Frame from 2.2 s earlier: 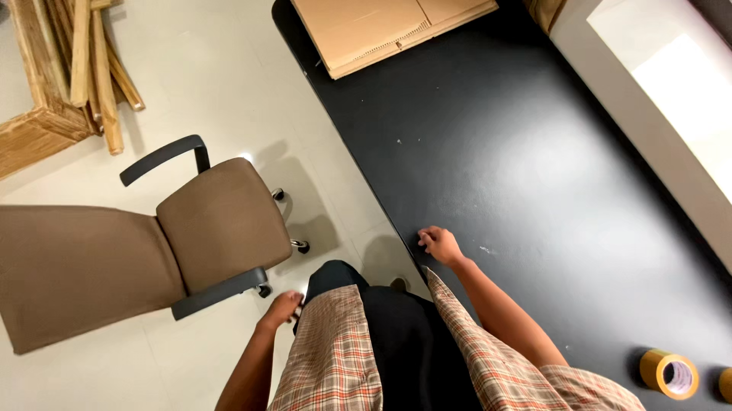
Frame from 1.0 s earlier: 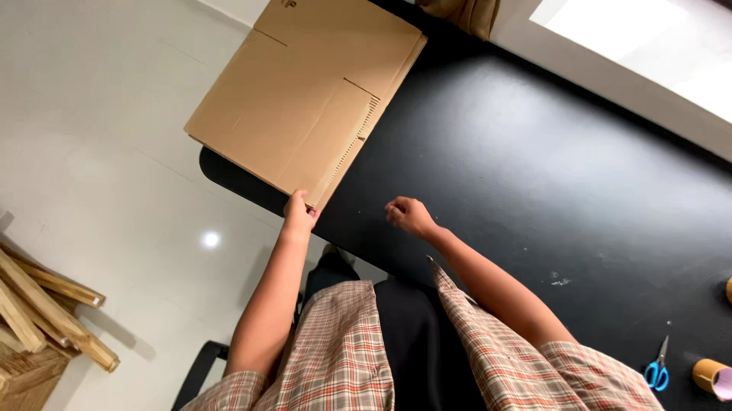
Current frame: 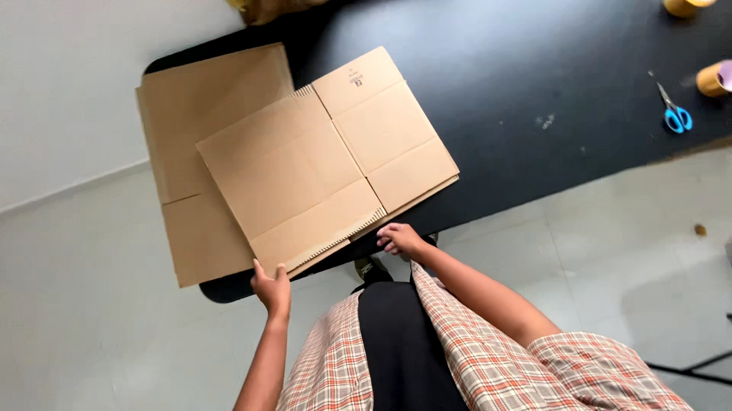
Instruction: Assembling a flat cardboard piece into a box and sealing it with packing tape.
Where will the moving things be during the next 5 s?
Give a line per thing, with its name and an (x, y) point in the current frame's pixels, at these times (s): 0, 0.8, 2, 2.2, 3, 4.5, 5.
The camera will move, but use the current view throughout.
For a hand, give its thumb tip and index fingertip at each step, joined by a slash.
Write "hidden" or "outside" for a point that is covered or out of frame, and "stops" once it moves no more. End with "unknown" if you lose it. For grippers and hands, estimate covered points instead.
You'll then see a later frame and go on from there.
brown cardboard box: (329, 162) (289, 137) (410, 179) (413, 182) (445, 186) (444, 191) (446, 184)
flat cardboard sheet with logo: (400, 212) (216, 227) stops
left hand: (280, 267)/(255, 259) (195, 223)/(175, 227) (239, 166)/(206, 150) (244, 165)/(228, 140) (280, 181)/(253, 142) (326, 190)/(297, 137) (341, 148)/(358, 118)
right hand: (379, 233)/(378, 234) (393, 165)/(397, 163) (520, 194)/(529, 193) (519, 183)/(528, 192) (530, 153)/(554, 175) (532, 185)/(523, 157) (517, 138)/(502, 123)

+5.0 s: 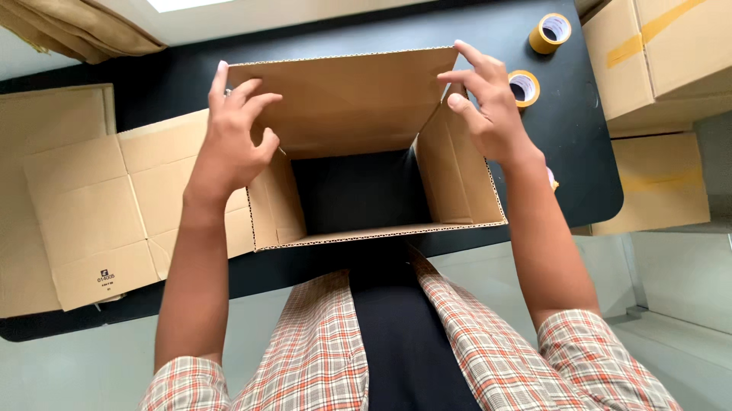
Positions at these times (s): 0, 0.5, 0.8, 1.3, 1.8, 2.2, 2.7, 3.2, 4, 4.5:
brown cardboard box: (364, 154) (365, 155) (345, 162) (346, 162) (343, 167) (351, 168) (359, 160) (355, 168) (348, 166) (345, 166)
left hand: (267, 131)/(281, 99) (253, 123)/(279, 105) (331, 234)/(339, 200) (261, 200)/(237, 171) (295, 205)/(294, 164) (273, 181)/(271, 173) (202, 243)/(253, 191) (279, 208)/(243, 183) (303, 189)/(279, 157) (334, 230)/(306, 173)
right hand: (454, 98)/(439, 83) (479, 89)/(464, 64) (484, 84)/(476, 68) (460, 94)/(473, 86) (385, 149)/(393, 108) (418, 150)/(428, 165) (467, 119)/(463, 116) (438, 111)/(431, 118) (376, 133)/(412, 88) (423, 120)/(439, 85)

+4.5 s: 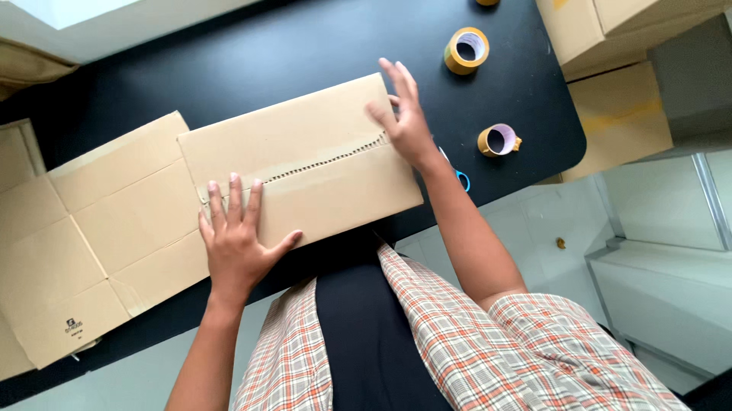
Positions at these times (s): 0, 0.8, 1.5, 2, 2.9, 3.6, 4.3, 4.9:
roll of brown packing tape: (496, 140) (494, 110) (308, 156) (319, 160) (347, 174) (350, 178) (345, 174) (340, 174)
left hand: (300, 235)/(257, 182) (267, 210)/(244, 181) (296, 150)/(313, 131) (320, 143)/(318, 145) (348, 146)/(355, 131) (350, 139)/(362, 99) (351, 145)/(345, 139) (332, 146)/(334, 145)
right hand: (369, 104)/(381, 62) (500, 117)/(496, 121) (347, 118)/(331, 127) (348, 109)/(334, 126) (376, 89)/(344, 125) (357, 92)/(338, 132) (367, 89)/(344, 131) (347, 152)/(333, 129)

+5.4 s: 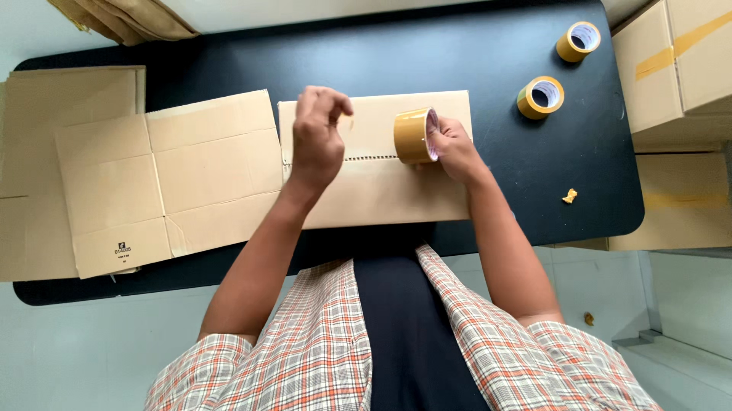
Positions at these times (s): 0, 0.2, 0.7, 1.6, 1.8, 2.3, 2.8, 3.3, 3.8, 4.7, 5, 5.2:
roll of brown packing tape: (416, 136) (417, 137) (425, 134) (421, 146) (408, 158) (410, 161) (408, 161) (408, 164) (400, 171) (416, 161) (408, 172) (406, 171)
left hand: (331, 109)/(351, 116) (319, 119)/(329, 115) (346, 167)/(347, 162) (373, 195)/(367, 121) (413, 180)/(411, 132) (416, 188)/(419, 144) (412, 181)/(416, 139) (412, 186)/(414, 139) (398, 162)/(397, 156) (382, 130)/(388, 107) (403, 149)/(413, 120) (395, 149)/(410, 118)
right hand: (424, 114)/(411, 140) (428, 112)/(408, 137) (426, 110)/(414, 128) (421, 122)/(408, 124) (426, 135)/(397, 125) (417, 139)/(391, 130) (418, 142)/(393, 134) (417, 143)/(389, 134) (407, 153)/(385, 145) (416, 149)/(398, 125) (405, 149)/(388, 142) (406, 153)/(387, 141)

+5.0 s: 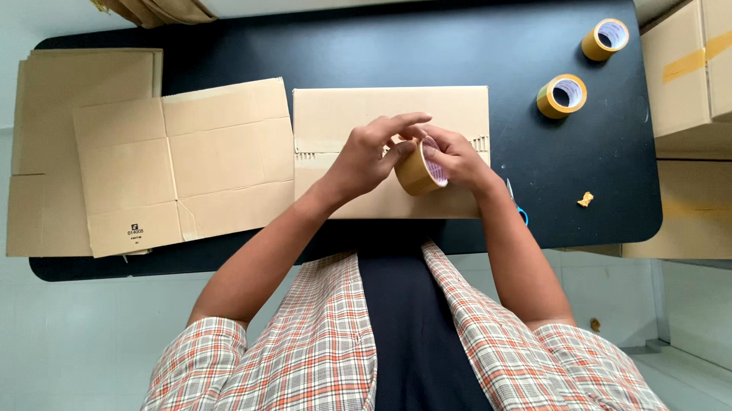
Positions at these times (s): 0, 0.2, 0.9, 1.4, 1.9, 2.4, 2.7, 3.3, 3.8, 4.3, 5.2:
roll of brown packing tape: (421, 167) (419, 165) (419, 166) (420, 167) (411, 153) (396, 159) (394, 147) (421, 153) (408, 139) (397, 148) (389, 154)
left hand: (417, 143)/(429, 113) (409, 142)/(426, 110) (409, 138)/(428, 115) (410, 136)/(428, 109) (366, 126)/(386, 118) (385, 135)/(380, 132) (364, 121)/(364, 123) (298, 141)/(303, 138) (301, 130)/(299, 128) (291, 142)/(290, 143) (313, 149)/(312, 148)
right hand: (419, 142)/(402, 134) (420, 146)/(401, 133) (418, 151)/(401, 136) (417, 152)/(400, 137) (418, 145)/(408, 139) (443, 144)/(413, 125) (392, 173)/(408, 138) (424, 155)/(434, 139) (415, 137)/(414, 119) (410, 151)/(387, 128) (393, 165)/(368, 137)

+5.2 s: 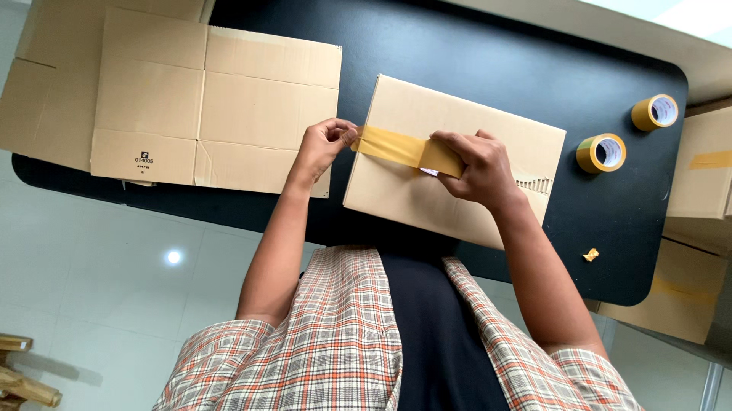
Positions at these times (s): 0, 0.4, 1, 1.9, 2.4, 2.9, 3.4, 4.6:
roll of brown packing tape: (443, 159) (444, 159) (442, 155) (464, 162) (486, 176) (502, 178) (509, 180) (558, 194)
left hand: (359, 129)/(356, 128) (361, 133)/(360, 121) (359, 131)/(342, 121) (408, 124)/(418, 88) (413, 129)/(416, 91) (403, 128)/(405, 89) (445, 143)/(460, 112) (475, 140)/(486, 109)
right hand: (442, 170)/(430, 135) (444, 172)/(433, 137) (438, 166)/(428, 131) (468, 174)/(468, 142) (487, 190)/(498, 149) (513, 188)/(518, 154) (531, 187)/(527, 161) (580, 196)/(573, 170)

